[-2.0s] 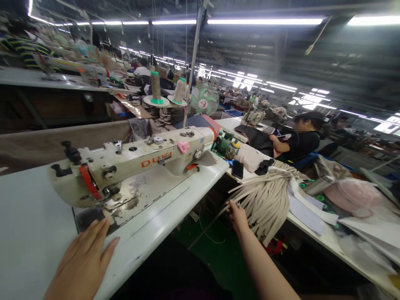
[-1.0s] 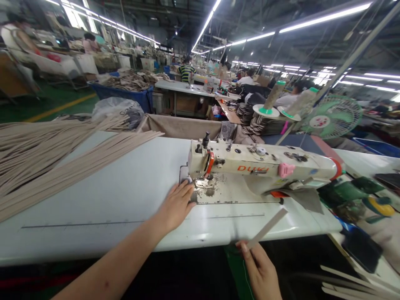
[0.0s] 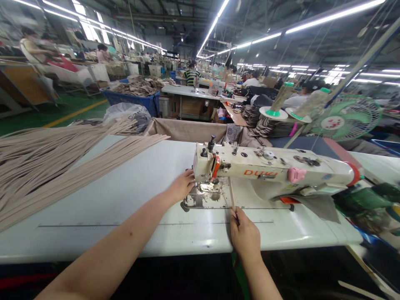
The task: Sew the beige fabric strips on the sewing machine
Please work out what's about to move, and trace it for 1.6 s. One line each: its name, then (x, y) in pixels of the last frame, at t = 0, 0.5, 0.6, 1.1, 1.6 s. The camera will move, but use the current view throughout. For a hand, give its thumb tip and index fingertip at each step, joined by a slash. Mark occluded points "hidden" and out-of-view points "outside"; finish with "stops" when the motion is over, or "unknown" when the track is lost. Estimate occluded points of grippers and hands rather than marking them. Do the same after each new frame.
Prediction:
beige fabric strip: (194, 163) (191, 159) (189, 159) (180, 164) (183, 173)
left hand: (193, 183)/(199, 179) (197, 183)/(200, 179) (195, 185)/(196, 183) (192, 190)/(193, 191) (198, 200)/(199, 199)

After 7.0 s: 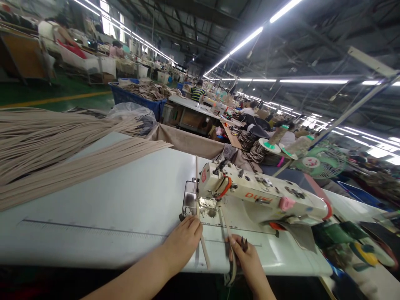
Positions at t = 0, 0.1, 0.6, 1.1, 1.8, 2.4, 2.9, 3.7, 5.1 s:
beige fabric strip: (198, 204) (199, 203) (200, 194) (200, 193) (197, 191) (197, 177) (197, 176) (194, 172) (160, 191)
beige fabric strip: (229, 238) (229, 238) (230, 240) (230, 237) (224, 241) (200, 224) (199, 218) (202, 220) (200, 210)
small thread snips: (244, 245) (244, 245) (243, 247) (240, 250) (231, 257) (205, 237) (203, 231) (209, 228) (184, 217)
left hand: (193, 232)/(202, 224) (193, 232)/(202, 225) (196, 229)/(201, 222) (194, 222)/(199, 213) (193, 214)/(198, 207) (198, 190)/(200, 181) (198, 187)/(201, 181) (193, 179)/(191, 181) (152, 220)/(148, 220)
right hand: (231, 236)/(227, 241) (231, 236)/(227, 241) (231, 237)/(227, 243) (231, 239)/(227, 247) (223, 246)/(219, 251) (203, 236)/(199, 223) (201, 230)/(197, 218) (206, 226)/(206, 216) (177, 220)/(180, 224)

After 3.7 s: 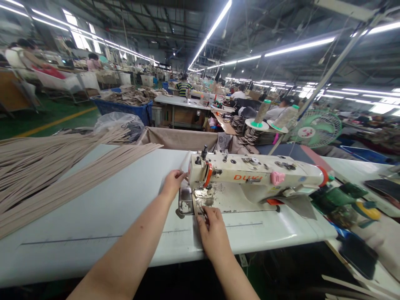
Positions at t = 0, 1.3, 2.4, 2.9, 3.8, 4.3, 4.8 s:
beige fabric strip: (184, 167) (145, 191) (59, 197) (59, 197) hidden hidden hidden
beige fabric strip: (197, 210) (192, 201) (194, 198) (194, 199) (194, 203) (197, 230) (196, 221)
small thread snips: (205, 217) (177, 211) (197, 227) (197, 226) (196, 230) (208, 222) (208, 223)
left hand: (185, 173)/(184, 176) (143, 220)/(141, 221) unknown
right hand: (202, 215)/(201, 206) (171, 215)/(174, 218) (199, 221)/(197, 206) (200, 221)/(197, 207) (200, 228)/(198, 209) (210, 221)/(207, 211) (212, 225)/(206, 214)

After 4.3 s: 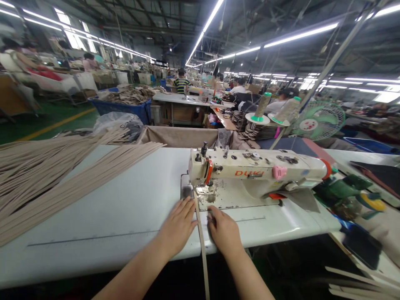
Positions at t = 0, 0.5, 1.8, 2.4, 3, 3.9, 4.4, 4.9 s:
beige fabric strip: (200, 227) (199, 219) (192, 186) (191, 181) (189, 167) (172, 170) (175, 178) (168, 208)
left hand: (197, 220)/(197, 202) (198, 220)/(198, 201) (199, 218)/(196, 199) (196, 207)/(196, 192) (193, 184)/(198, 182) (188, 193)/(188, 195) (192, 203)/(194, 202) (200, 231)/(200, 209)
right hand: (213, 218)/(209, 208) (214, 221)/(209, 211) (213, 219)/(209, 211) (214, 220)/(209, 211) (215, 220)/(210, 213) stops

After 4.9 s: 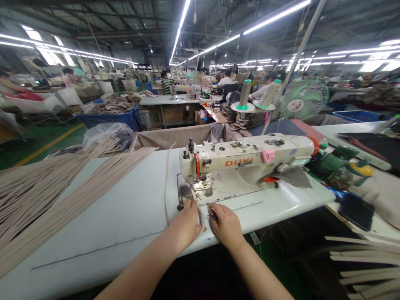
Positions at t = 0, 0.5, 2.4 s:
beige fabric strip: (167, 208) (144, 209) (193, 221)
small thread snips: (212, 214) (265, 233) hidden
left hand: (202, 225)/(199, 204) (198, 213)/(197, 208) (194, 218)/(193, 209)
right hand: (215, 215)/(209, 208) (270, 224)/(262, 227) (280, 246)/(277, 251)

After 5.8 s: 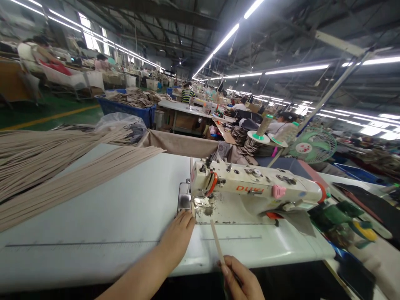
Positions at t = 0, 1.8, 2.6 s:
beige fabric strip: (192, 200) hidden (186, 170)
beige fabric strip: (221, 254) (194, 219) (195, 218)
right hand: (222, 265)/(220, 275) (196, 228)/(193, 216) (200, 225)/(200, 215)

